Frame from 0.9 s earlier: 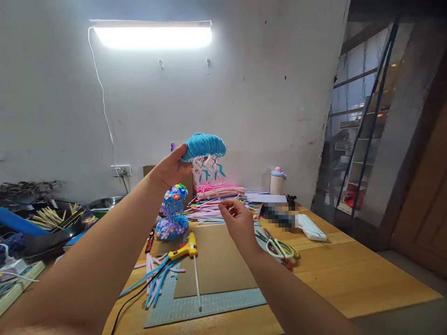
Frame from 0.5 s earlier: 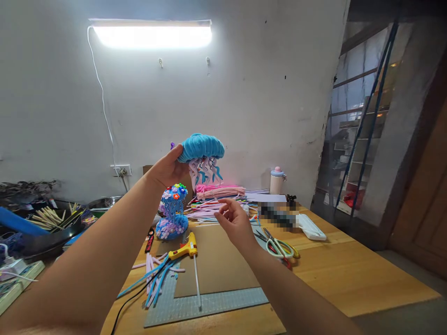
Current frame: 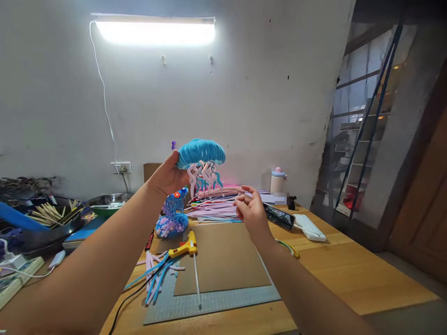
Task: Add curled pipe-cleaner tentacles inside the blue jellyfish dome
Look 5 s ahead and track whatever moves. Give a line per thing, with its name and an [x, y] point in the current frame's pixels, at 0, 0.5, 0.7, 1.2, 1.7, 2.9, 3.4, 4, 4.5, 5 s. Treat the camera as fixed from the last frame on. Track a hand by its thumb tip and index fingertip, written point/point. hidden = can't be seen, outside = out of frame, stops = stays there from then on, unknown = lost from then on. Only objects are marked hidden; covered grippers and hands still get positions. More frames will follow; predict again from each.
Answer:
blue pipe-cleaner jellyfish with curled tentacles: [202, 158] [203, 194] [207, 195] [216, 195] [212, 179] [215, 192] [218, 192] [217, 191] [210, 186] [217, 159]
left hand: [179, 145]/[200, 150] [173, 183]/[211, 185] [176, 188]/[218, 192] [184, 181]/[226, 192] [186, 165]/[215, 173] [212, 173]/[220, 181] [219, 172]/[226, 183] [217, 171]/[225, 182] [207, 191]/[217, 167] [205, 162]/[216, 126]
right hand: [236, 201]/[241, 189] [248, 194]/[245, 183] [245, 203]/[237, 199] [228, 181]/[209, 176] [228, 178]/[226, 164] [235, 190]/[228, 186] [232, 193]/[230, 187] [230, 193]/[229, 186] [245, 180]/[235, 172] [232, 159]/[212, 130]

